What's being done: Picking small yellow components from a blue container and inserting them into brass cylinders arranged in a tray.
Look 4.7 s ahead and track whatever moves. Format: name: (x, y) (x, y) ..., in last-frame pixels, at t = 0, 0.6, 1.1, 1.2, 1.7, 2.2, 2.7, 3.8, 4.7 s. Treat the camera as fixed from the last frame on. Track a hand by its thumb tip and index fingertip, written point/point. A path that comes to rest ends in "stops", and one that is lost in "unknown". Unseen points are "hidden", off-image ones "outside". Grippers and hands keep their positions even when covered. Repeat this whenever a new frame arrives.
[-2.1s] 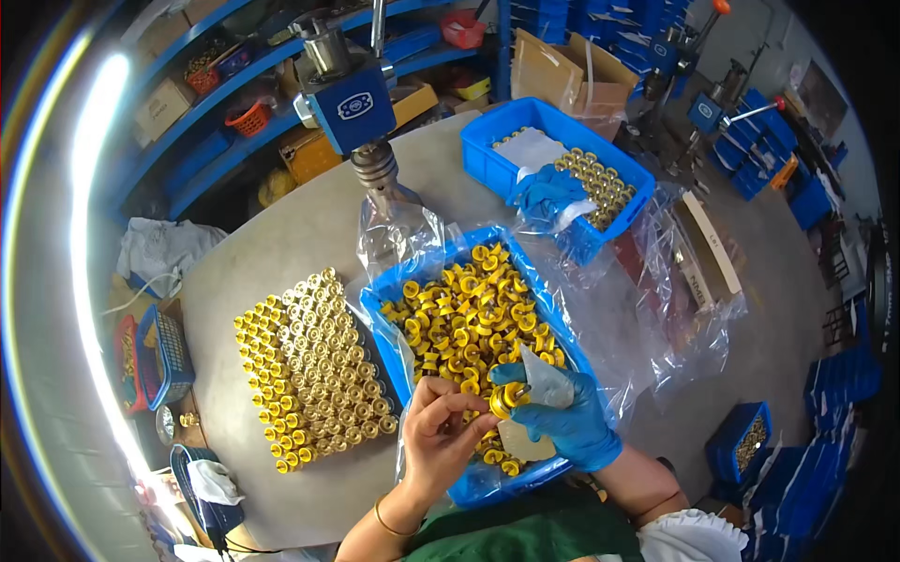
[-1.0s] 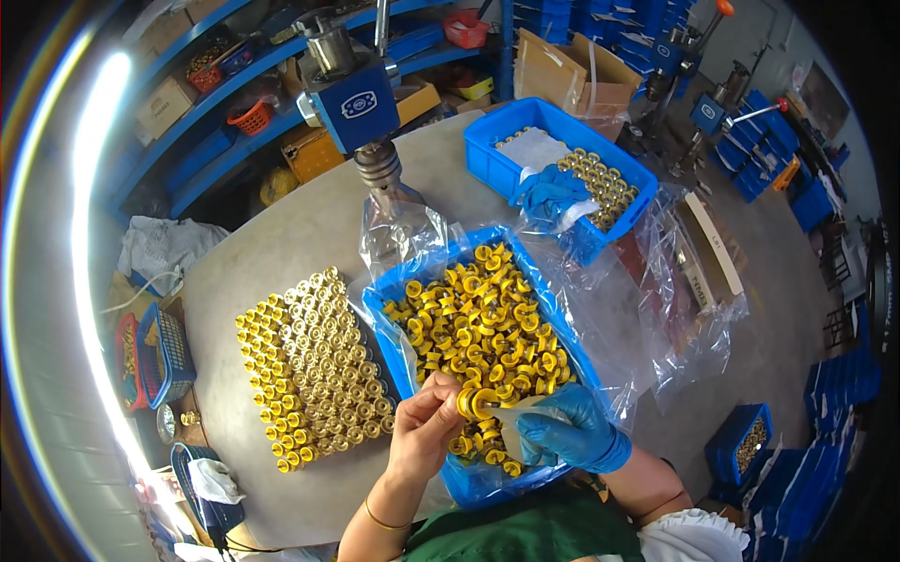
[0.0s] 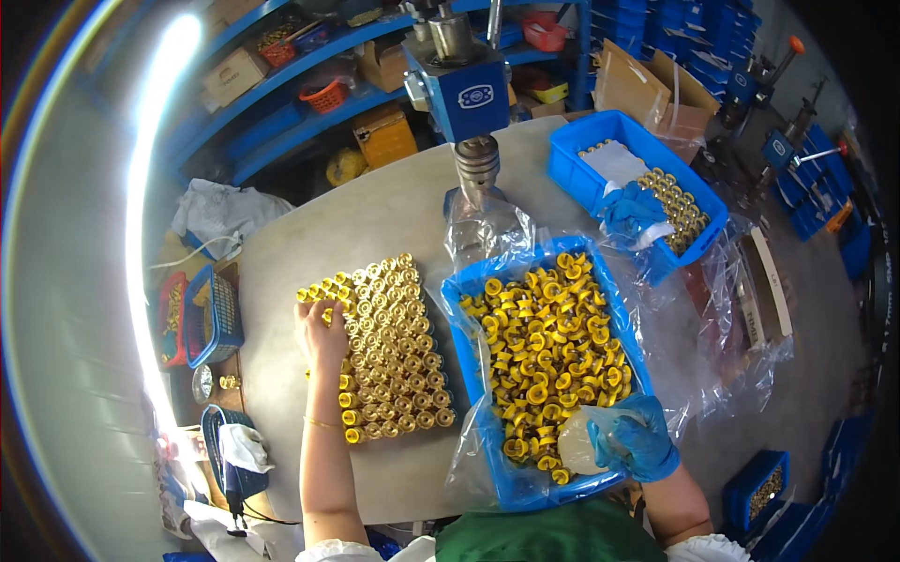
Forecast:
translucent cone-shaped grease bag: (588, 437) (589, 434) (589, 438) (591, 438) (589, 430) (587, 434) (589, 434) (602, 423) (591, 434)
yellow plastic valve insert: hidden hidden hidden hidden (538, 388) (549, 407) (546, 406) (581, 402) (557, 404)
left hand: (340, 308)/(336, 307) (343, 309)/(340, 304) (484, 287)/(487, 283) (483, 284)/(481, 289) (522, 387)/(523, 385) (528, 411)/(534, 399) (526, 401)/(538, 401) (563, 418)/(551, 402) (537, 402)/(541, 403)
right hand: (617, 424)/(592, 439) (618, 419)/(596, 439) (610, 427)/(599, 452) (616, 429)/(601, 455) (589, 434)/(577, 446) (587, 435)/(569, 432) (587, 436)/(572, 432) (581, 424)/(579, 380) (598, 426)/(579, 432)

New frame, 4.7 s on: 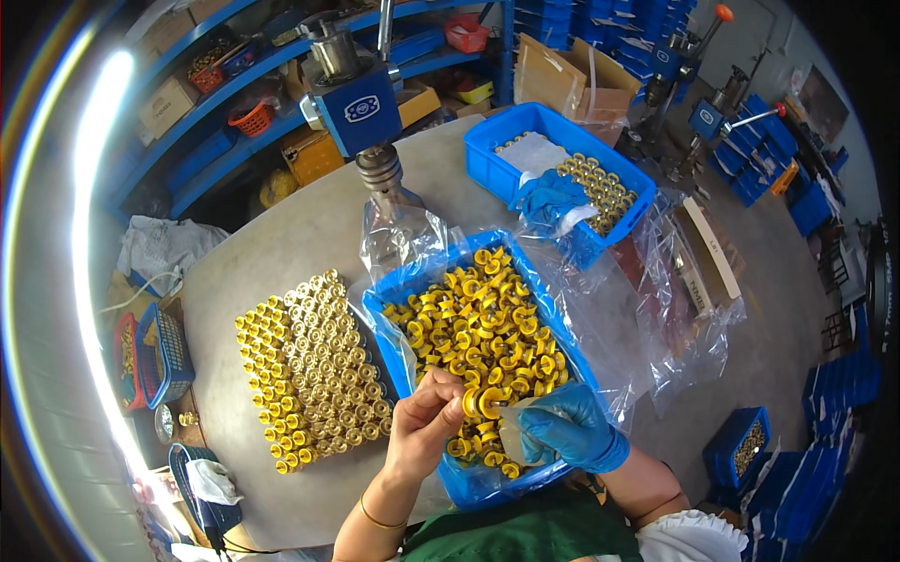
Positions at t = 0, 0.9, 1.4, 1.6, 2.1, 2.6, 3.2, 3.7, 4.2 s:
yellow plastic valve insert: (484, 403) (428, 402) (248, 348) (248, 349) hidden hidden hidden hidden hidden
yellow plastic valve insert: hidden hidden hidden hidden hidden hidden (462, 385) (479, 408) (480, 409)
left hand: (462, 404)/(467, 404) (408, 398)/(410, 395) (275, 344)/(270, 346) (277, 345)/(272, 345) (315, 320)/(307, 310) (426, 292)/(417, 296) (447, 398)/(449, 395) (469, 415)/(466, 409) (460, 400)/(474, 413)
right hand: (528, 421)/(511, 429) (549, 424)/(519, 421) (556, 412)/(526, 415) (550, 414)/(520, 416) (547, 418)/(527, 430) (545, 428)/(533, 445) (526, 427)/(517, 447) (524, 426)/(504, 428) (526, 432)/(503, 425)

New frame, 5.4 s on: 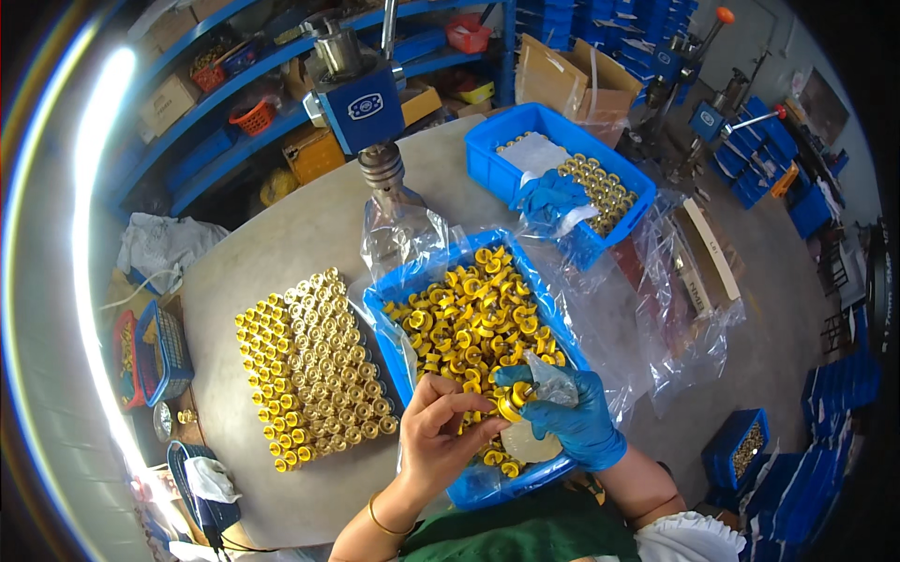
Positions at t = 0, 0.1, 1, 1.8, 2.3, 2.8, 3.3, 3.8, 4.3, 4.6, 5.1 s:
translucent cone-shaped grease bag: (537, 414) (536, 414) (524, 429) (518, 432) (531, 436) (540, 432) (536, 428) (535, 421) (522, 422) stops
yellow plastic valve insert: (513, 400) (514, 400) (488, 407) (478, 415) (250, 374) (253, 365) (252, 361) hidden hidden hidden hidden
yellow plastic valve insert: hidden hidden hidden hidden hidden hidden hidden hidden (432, 348) (460, 380) (469, 395)
left hand: (504, 426)/(485, 408) (501, 421)/(485, 408) (467, 408)/(471, 406) (458, 410)/(466, 413) (277, 368)/(273, 368) (280, 360)/(274, 361) (284, 362)/(278, 360) (404, 321)/(397, 313) (423, 338)/(414, 350) (441, 388)/(443, 387) (451, 395)/(455, 393)
right hand: (520, 414)/(510, 376) (517, 416)/(510, 375) (531, 419)/(520, 439) (532, 436)/(515, 441) (538, 488)/(523, 428) (547, 464)/(538, 444) (538, 454)/(531, 442) (533, 434)/(518, 440) (519, 429)/(500, 436) (516, 428)/(502, 440) (519, 422)/(511, 442)

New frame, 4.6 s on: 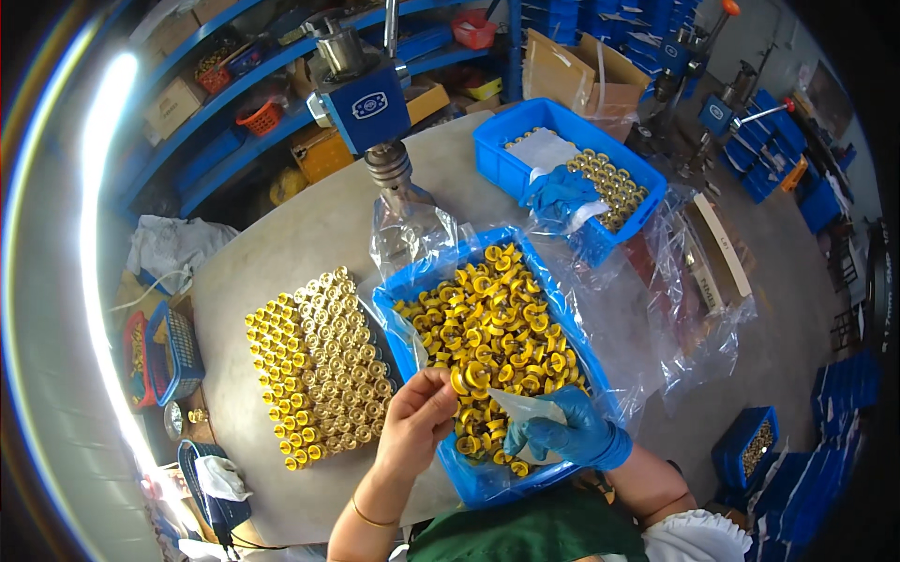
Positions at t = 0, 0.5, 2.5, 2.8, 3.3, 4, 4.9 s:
yellow plastic valve insert: (470, 378) (478, 393) (477, 382) (485, 398) (484, 398) (444, 412) (269, 382)
left hand: (450, 387)/(453, 386) (460, 393)/(464, 391) (467, 395)/(461, 388) (470, 402)/(469, 398) (463, 391)/(475, 400) (419, 407)/(423, 403) (302, 379)/(295, 374)
right hand: (525, 427)/(511, 438) (528, 421)/(520, 441) (537, 418)/(519, 409) (537, 416)/(526, 438) (537, 420)/(512, 417) (559, 424)/(533, 437) (570, 414)/(548, 440)

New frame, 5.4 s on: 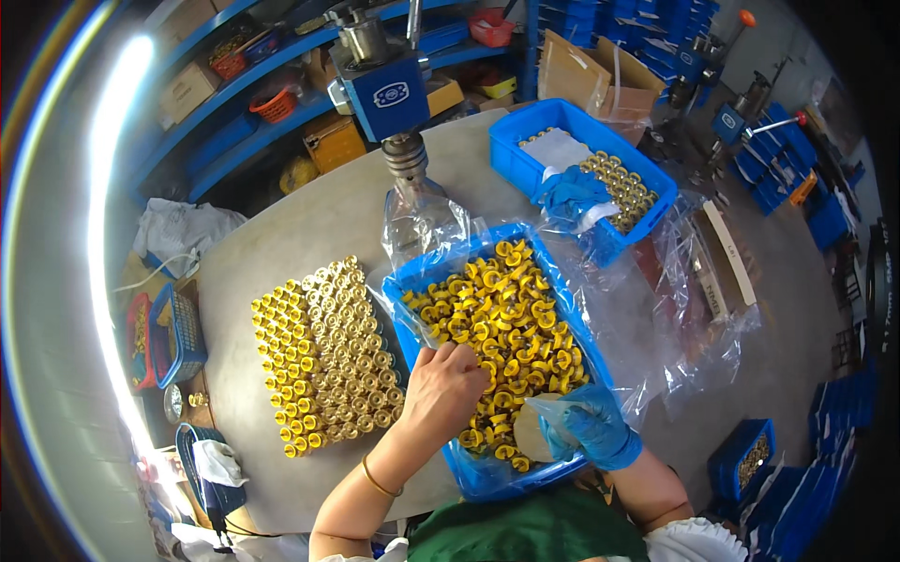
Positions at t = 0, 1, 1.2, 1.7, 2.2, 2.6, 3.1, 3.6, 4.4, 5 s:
translucent cone-shaped grease bag: (540, 427) (538, 423) (538, 423) (540, 423) (548, 414) (554, 410) (542, 420) (540, 424) stops
yellow plastic valve insert: hidden (493, 396) (493, 396) (492, 398) (499, 404) (529, 391) (492, 383) (499, 397) (498, 401) (274, 388)
left hand: (483, 385)/(483, 380) (475, 403)/(478, 392) (471, 399)/(479, 393) (469, 396)/(480, 393) (487, 405)/(484, 396) (517, 421)/(499, 401) (479, 397)/(475, 386) (482, 401)/(486, 398) (480, 399)/(490, 406) (305, 385)/(300, 385)
right hand: (569, 413)/(554, 440) (540, 422)/(528, 437) (538, 421)/(525, 431) (540, 418)/(529, 432) (537, 424)/(525, 410) (533, 409)/(523, 368) (553, 413)/(525, 419) (546, 417)/(527, 428) (547, 416)/(531, 432) (576, 409)/(544, 413)

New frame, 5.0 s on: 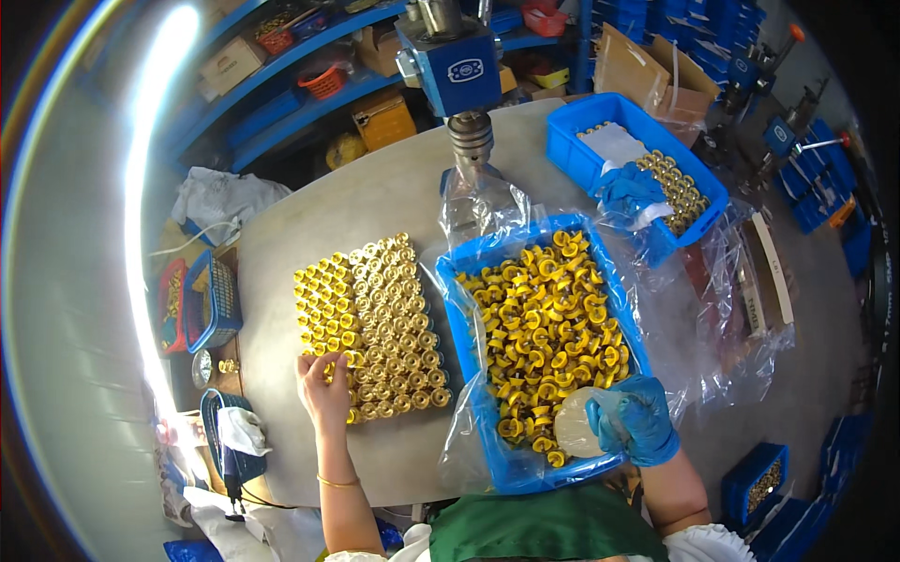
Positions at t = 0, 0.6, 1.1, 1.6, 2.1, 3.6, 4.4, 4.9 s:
translucent cone-shaped grease bag: (581, 421) (583, 421) (588, 421) (591, 420) (586, 419) (604, 407) (588, 418) (589, 419)
yellow plastic valve insert: hidden hidden hidden (534, 375) (550, 390) (581, 388) (548, 376) (555, 387)
left hand: (344, 360)/(338, 360) (349, 360)/(342, 352) (556, 373)/(560, 366) (533, 366)/(527, 368) (536, 400)/(533, 391) (563, 417)/(547, 396) (532, 381)/(530, 372) (536, 385)/(540, 384)
right hand: (623, 407)/(590, 408) (624, 407)/(595, 416) (623, 415)/(601, 425) (610, 419)/(589, 430) (591, 420)/(576, 431) (584, 406)/(578, 365) (601, 417)/(576, 417) (598, 411)/(574, 421)

